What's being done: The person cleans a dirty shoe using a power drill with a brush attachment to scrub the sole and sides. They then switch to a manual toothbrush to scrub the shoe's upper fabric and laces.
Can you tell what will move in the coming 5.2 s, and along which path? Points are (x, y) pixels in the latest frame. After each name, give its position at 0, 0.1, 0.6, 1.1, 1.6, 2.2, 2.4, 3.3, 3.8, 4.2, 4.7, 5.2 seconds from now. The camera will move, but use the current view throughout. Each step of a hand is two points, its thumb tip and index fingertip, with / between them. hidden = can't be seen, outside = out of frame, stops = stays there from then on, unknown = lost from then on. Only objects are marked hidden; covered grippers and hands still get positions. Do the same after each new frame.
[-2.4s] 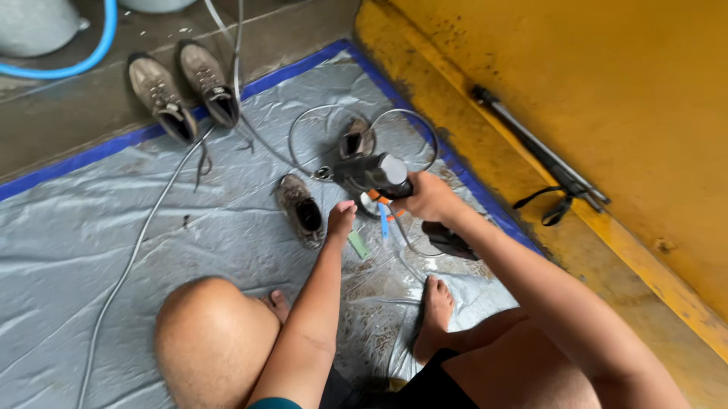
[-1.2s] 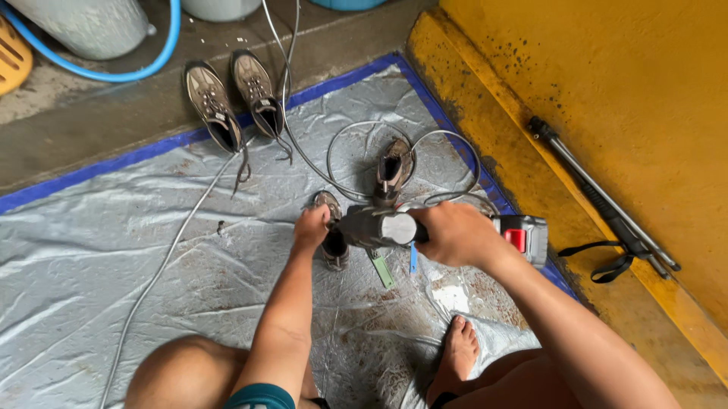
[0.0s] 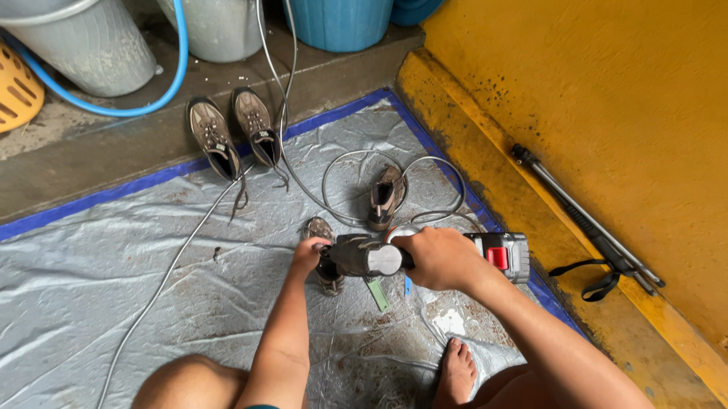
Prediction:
brown hiking shoe: (324, 257) (324, 256) (324, 256) (324, 256) (341, 244) (337, 251) (325, 255) (323, 257) (326, 253) (326, 250) (325, 251) (313, 210)
black cordless pressure washer gun: (404, 257) (403, 257) (409, 254) (416, 252) (448, 253) (448, 257) (437, 252) (415, 257) (383, 284) (387, 310) (382, 309) (386, 272)
left hand: (327, 242)/(333, 241) (327, 244)/(333, 241) (322, 249)/(327, 239) (328, 258)/(316, 247) (361, 241)/(358, 240) (353, 242)/(350, 241) (330, 242)/(324, 239) (317, 250)/(323, 252) (330, 251)/(320, 256) (327, 251)/(321, 260) (335, 254)/(322, 264) (313, 225)/(309, 223)
right hand: (407, 267)/(398, 253) (408, 266)/(399, 254) (413, 266)/(409, 256) (419, 263)/(417, 253) (456, 264)/(454, 257) (448, 266)/(451, 258) (431, 268)/(440, 255) (418, 270)/(416, 256) (386, 296)/(374, 290) (400, 332)/(384, 313) (390, 323)/(378, 311) (395, 294)/(385, 273)

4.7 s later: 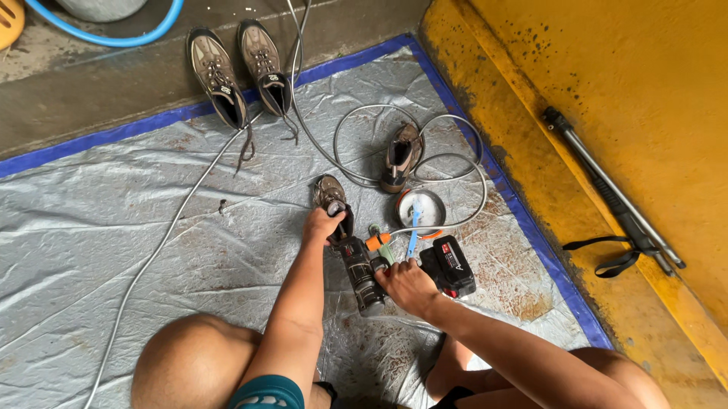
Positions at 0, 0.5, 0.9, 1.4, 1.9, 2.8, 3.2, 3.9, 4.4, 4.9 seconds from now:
brown hiking shoe: (334, 209) (323, 165) (328, 187) (329, 183) (321, 184) (316, 207) (317, 187) (317, 175) (324, 209) (324, 207)
black cordless pressure washer gun: (390, 272) (398, 235) (405, 248) (409, 253) (409, 254) (403, 268) (415, 252) (415, 249) (412, 274) (410, 267)
left hand: (344, 213)/(330, 222) (323, 182)/(318, 179) (327, 201)/(320, 198) (323, 202)/(319, 193) (323, 203)/(317, 200) (328, 194)/(289, 208) (331, 184)/(285, 181) (338, 174)/(291, 165) (329, 193)/(312, 213) (330, 193)/(316, 213)
right hand: (398, 286)/(386, 273) (406, 258)/(397, 236) (416, 270)/(403, 246) (421, 273)/(405, 251) (422, 278)/(410, 257) (418, 284)/(396, 263) (430, 275)/(415, 252) (430, 268)/(417, 252) (422, 280)/(415, 274) (417, 270)/(411, 266)

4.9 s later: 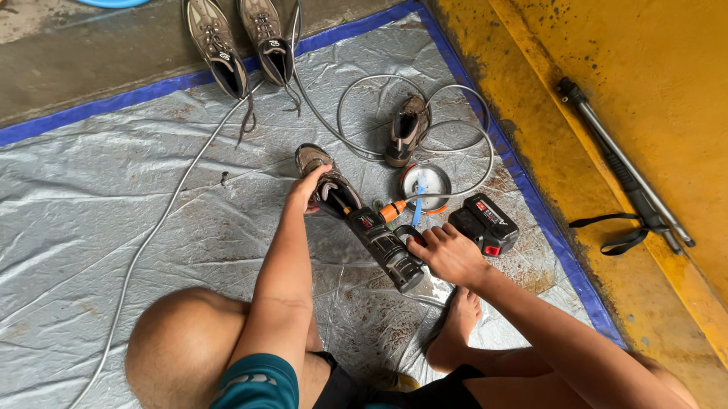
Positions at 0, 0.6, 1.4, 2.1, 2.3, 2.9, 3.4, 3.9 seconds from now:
brown hiking shoe: (326, 182) (323, 167) (322, 162) (338, 144) (341, 143) (324, 158) (328, 179) (332, 173)
black cordless pressure washer gun: (413, 242) (412, 236) (419, 236) (426, 224) (428, 224) (434, 238) (467, 224) (463, 205)
left hand: (333, 167)/(318, 188) (339, 155)/(295, 164) (336, 155)/(294, 153) (353, 158)/(319, 128) (354, 157)/(320, 126) (335, 152)/(299, 144) (337, 172)/(319, 166) (354, 189)/(336, 166)
right hand: (421, 245)/(414, 241) (423, 247)/(410, 235) (436, 255)/(419, 235) (445, 246)/(429, 221) (445, 247)/(430, 221) (447, 258)/(428, 230) (476, 247)/(470, 217) (465, 229)/(460, 197)

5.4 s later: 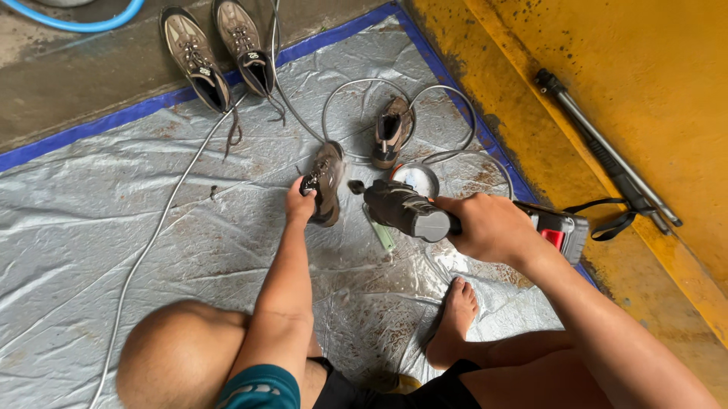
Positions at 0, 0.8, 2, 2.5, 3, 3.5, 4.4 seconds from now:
brown hiking shoe: (325, 184) (341, 207) (339, 214) (337, 214) (337, 214) (335, 213) (301, 186)
black cordless pressure washer gun: (446, 219) (452, 206) (460, 215) (447, 202) (443, 197) (448, 193) (449, 194)
left hand: (315, 187)/(305, 174) (315, 195)/(323, 194) (325, 195)/(326, 167) (320, 183)/(320, 166) (328, 186)/(322, 171) (329, 194)/(318, 174) (275, 180)/(255, 175)
right hand: (449, 235)/(433, 212) (447, 228)/(452, 215) (455, 233)/(446, 213) (445, 221)/(433, 191) (439, 217)/(433, 184) (440, 215)/(452, 202) (458, 217)/(468, 210)

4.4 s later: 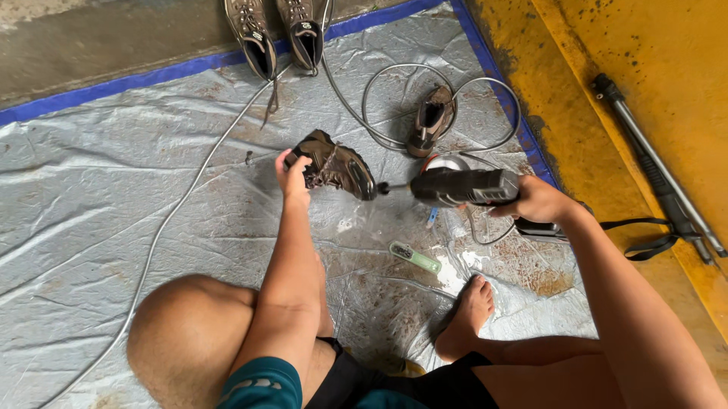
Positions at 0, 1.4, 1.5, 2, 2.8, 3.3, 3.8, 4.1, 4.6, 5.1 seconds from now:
brown hiking shoe: (332, 166) (355, 176) (354, 177) (356, 200) (354, 165) (355, 176) (357, 178) (357, 178) (355, 190) (360, 190)
black cordless pressure washer gun: (483, 193) (504, 204) (497, 201) (488, 207) (505, 193) (492, 212) (476, 227) (471, 227) (478, 212) (487, 202)
left hand: (308, 157)/(289, 149) (341, 176)/(310, 183) (340, 173)/(308, 186) (332, 185)/(304, 208) (341, 196)/(348, 163) (348, 194)/(347, 219) (358, 189)/(348, 208) (357, 186)/(347, 205) (362, 202)/(343, 217) (370, 204)/(354, 213)
right hand: (490, 217)/(501, 212) (500, 224)/(507, 210) (495, 227)/(503, 214) (488, 232)/(502, 222) (499, 221)/(523, 211) (481, 234)/(499, 221) (473, 246)/(467, 225) (468, 246)/(465, 228) (471, 233)/(473, 207) (484, 224)/(484, 198)

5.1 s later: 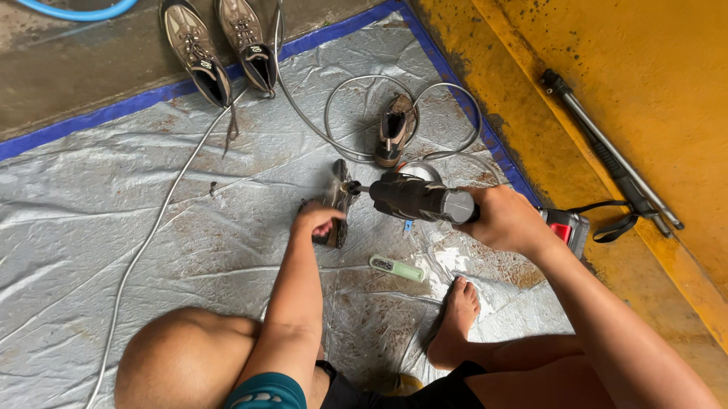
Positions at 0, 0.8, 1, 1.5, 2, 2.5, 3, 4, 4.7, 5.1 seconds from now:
brown hiking shoe: (333, 204) (336, 205) (330, 202) (330, 195) (333, 193) (324, 194) (320, 193) (336, 188) stops
black cordless pressure washer gun: (457, 206) (469, 202) (479, 187) (478, 200) (496, 183) (471, 206) (465, 220) (486, 218) (439, 255) (462, 232)
left hand: (345, 217)/(330, 228) (342, 182)/(330, 162) (326, 184)/(323, 156) (333, 181)/(322, 141) (322, 169)/(338, 159) (310, 155)/(306, 160) (308, 158)/(297, 153) (347, 167)/(320, 163) (344, 191)/(319, 173) (343, 190)/(316, 173)
right hand: (457, 229)/(454, 202) (464, 222)/(468, 204) (470, 211)/(490, 200) (476, 231)/(481, 192) (489, 217)/(505, 210) (466, 237)/(480, 224) (456, 241)/(463, 224) (475, 238)/(489, 224) (434, 274)/(432, 257) (459, 247)/(459, 234)

